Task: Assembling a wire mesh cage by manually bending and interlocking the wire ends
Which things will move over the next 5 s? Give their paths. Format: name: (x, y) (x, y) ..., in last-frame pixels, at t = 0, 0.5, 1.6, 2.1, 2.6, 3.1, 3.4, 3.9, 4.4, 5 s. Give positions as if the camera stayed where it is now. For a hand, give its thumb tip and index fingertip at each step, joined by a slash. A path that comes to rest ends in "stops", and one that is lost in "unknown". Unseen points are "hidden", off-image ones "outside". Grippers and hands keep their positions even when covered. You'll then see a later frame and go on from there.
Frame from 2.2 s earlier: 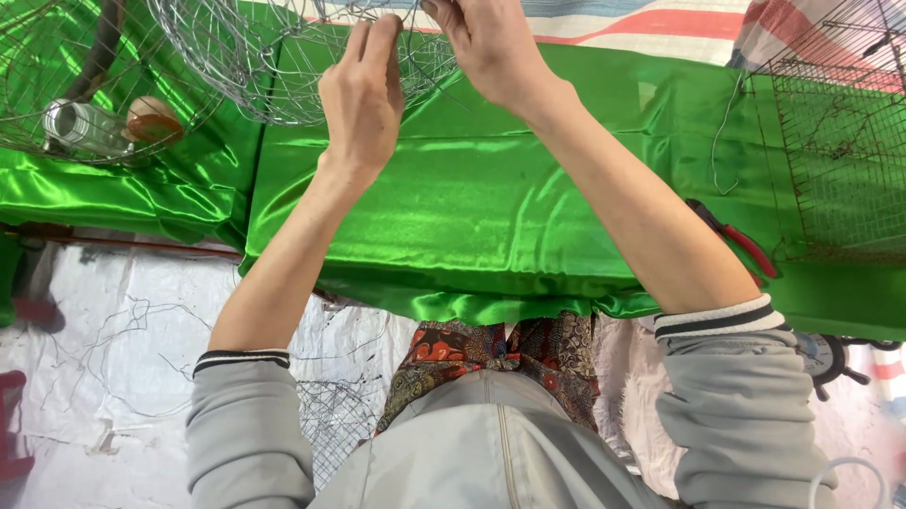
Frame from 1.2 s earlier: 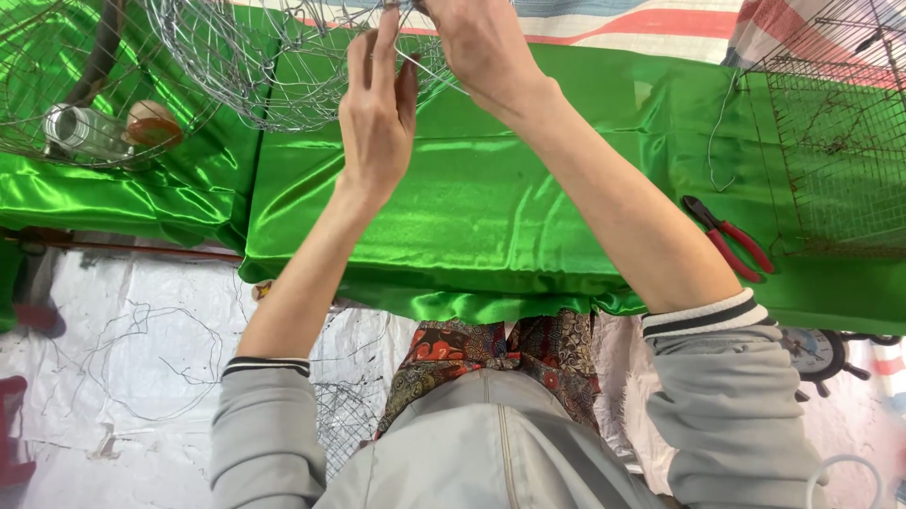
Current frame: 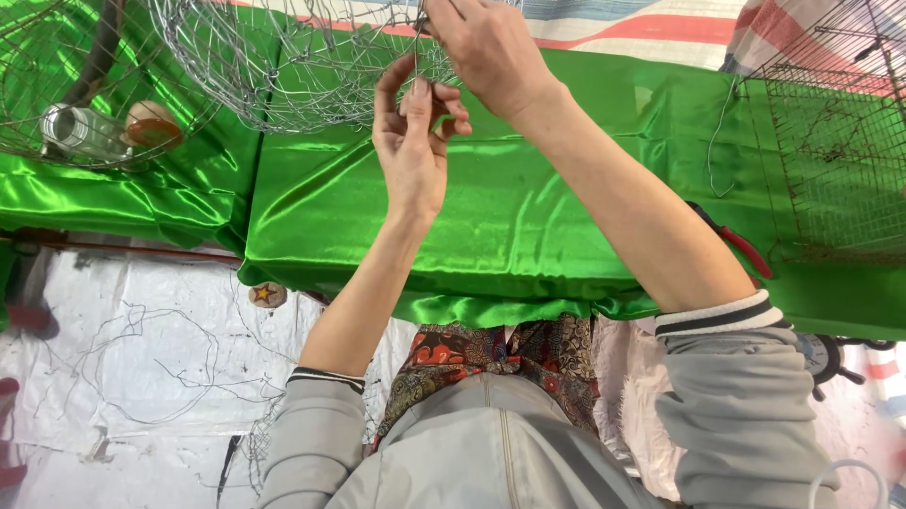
left hand: (423, 86)/(416, 61) (438, 102)/(439, 76) (397, 59)/(457, 89) (407, 55)/(446, 70) (396, 48)/(436, 46) (402, 40)/(442, 17) (403, 41)/(435, 19) (401, 43)/(426, 16) (410, 44)/(419, 28) (409, 43)/(420, 51)
right hand: (427, 16)/(439, 20) (420, 22)/(440, 36) (434, 30)/(453, 46) (410, 34)/(446, 37) (400, 42)/(435, 29) (405, 19)/(433, 22) (401, 33)/(435, 23) (400, 26)/(428, 27) (416, 22)/(428, 27) (413, 15)/(427, 37)

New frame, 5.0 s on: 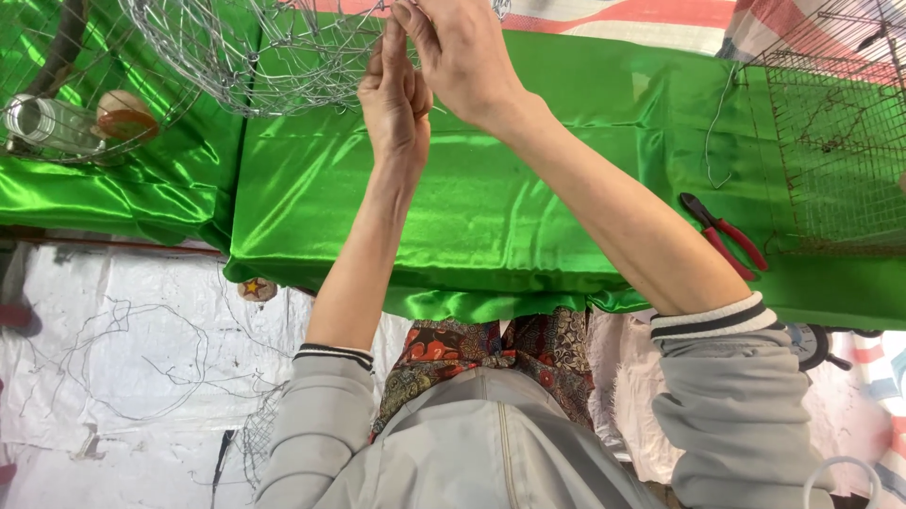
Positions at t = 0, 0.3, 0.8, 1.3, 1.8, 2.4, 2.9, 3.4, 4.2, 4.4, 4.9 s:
round silver wire mesh cage: (304, 34) (313, 32) (319, 29) (317, 13) (312, 21) (308, 23) (307, 20) (312, 9) (302, 3) (302, 2) (311, 0)
left hand: (399, 32)/(410, 40) (404, 31)/(415, 9) (409, 42)/(441, 41) (411, 60)/(424, 100) (403, 67)/(418, 109) (417, 69)/(439, 101) (367, 52)/(411, 25) (370, 19)/outside outside outside outside
right hand: (402, 2)/(418, 25) outside/(405, 9) (391, 16)/outside (384, 5)/(423, 29) (385, 23)/(421, 43) (417, 13)/(412, 27) (401, 13)/(406, 21) (432, 8)/outside outside outside outside

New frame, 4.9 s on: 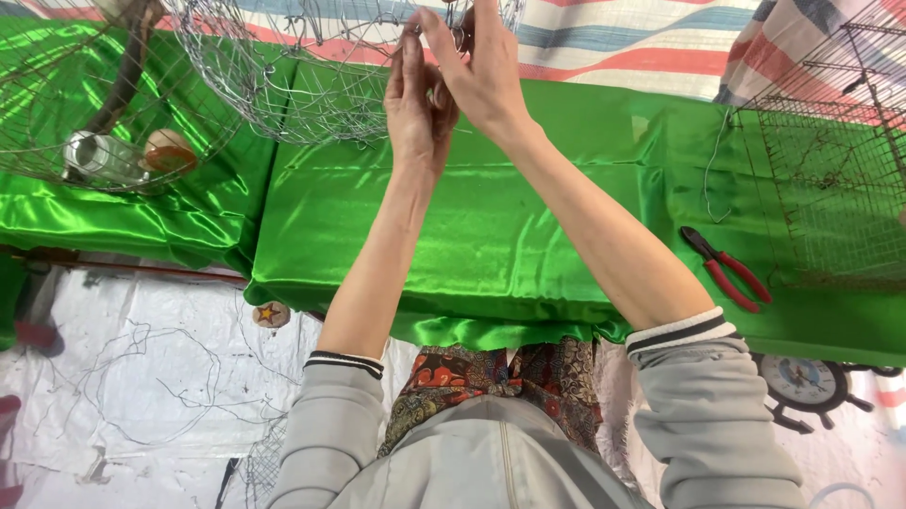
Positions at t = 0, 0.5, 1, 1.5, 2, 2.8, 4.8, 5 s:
left hand: (415, 44)/(427, 25) (409, 93)/(411, 57) (417, 90)/(415, 54) (423, 89)/(423, 57) (426, 90)/(428, 57) (439, 94)/(444, 119) (378, 8)/(364, 21) (367, 19)/(353, 30)
right hand: (423, 19)/(453, 10) (409, 17)/(452, 29) (406, 33)/(408, 24) (409, 31)/(412, 27) (414, 25)/(414, 24) (416, 17)/(431, 53) (423, 32)/(431, 65) (417, 35)/(428, 57)

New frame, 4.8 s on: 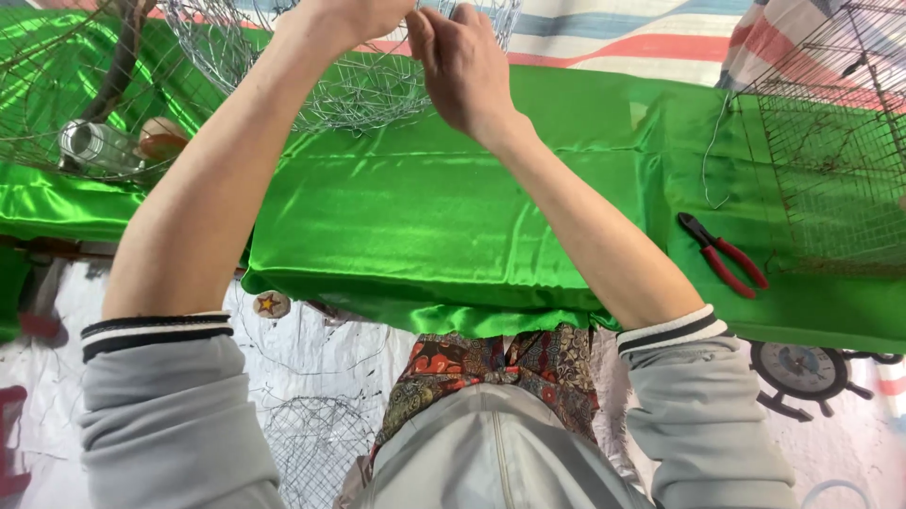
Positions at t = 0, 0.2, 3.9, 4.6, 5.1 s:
round silver wire mesh cage: (340, 45) (338, 47) (320, 54) (340, 104) (320, 106)
right hand: (414, 16)/(424, 51) (408, 19)/(421, 43) (407, 110)/(416, 115) (455, 171)/(460, 143) (437, 129)/(447, 83)

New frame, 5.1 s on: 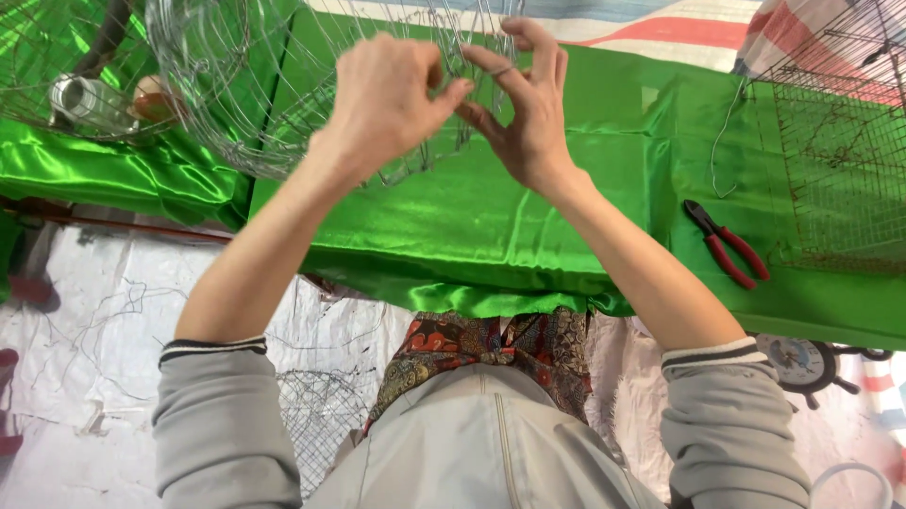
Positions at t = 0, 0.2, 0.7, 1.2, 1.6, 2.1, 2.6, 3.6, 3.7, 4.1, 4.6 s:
round silver wire mesh cage: (333, 71) (320, 67) (319, 71) (321, 69) (318, 72) (317, 69) (316, 71) (312, 57) stops
left hand: (471, 86)/(434, 99) (462, 74)/(411, 65) (467, 72)/(411, 60) (440, 114)/(417, 72) (438, 130)/(418, 95) (444, 133)/(425, 93) (442, 119)/(419, 87) (444, 48)/(417, 54) stops
right hand: (452, 101)/(465, 52) (442, 86)/(442, 38) (447, 84)/(431, 81) (452, 73)/(443, 81) (459, 63)/(448, 75) (449, 58)/(437, 58) (412, 163)/(456, 134) (428, 130)/(459, 75) (432, 129)/(458, 76) (428, 133)/(474, 94) (427, 142)/(412, 130)

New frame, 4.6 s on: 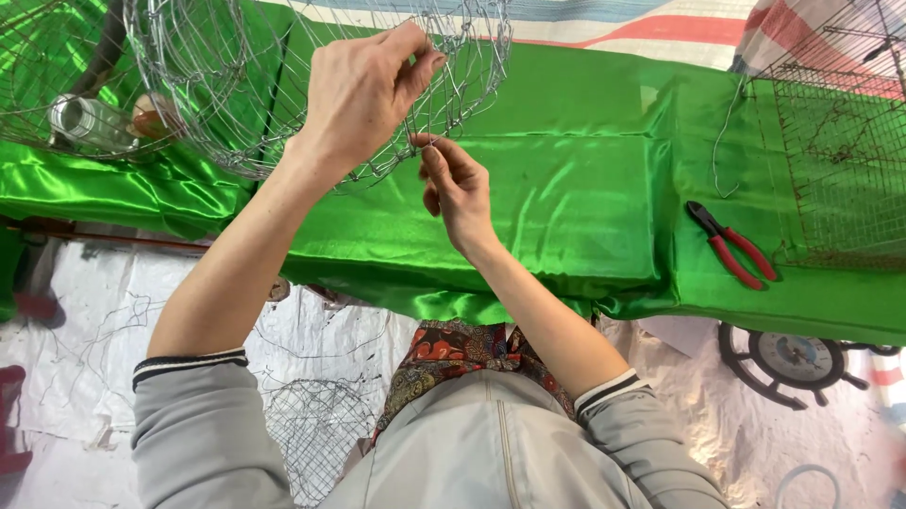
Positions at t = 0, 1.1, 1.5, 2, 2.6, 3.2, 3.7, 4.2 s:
left hand: (444, 54)/(417, 64) (428, 33)/(400, 7) (422, 32)/(406, 16) (417, 33)/(399, 2) (419, 66)/(404, 5) (413, 61)/(407, 4) (442, 109)/(409, 36) (424, 79)/(418, 65)

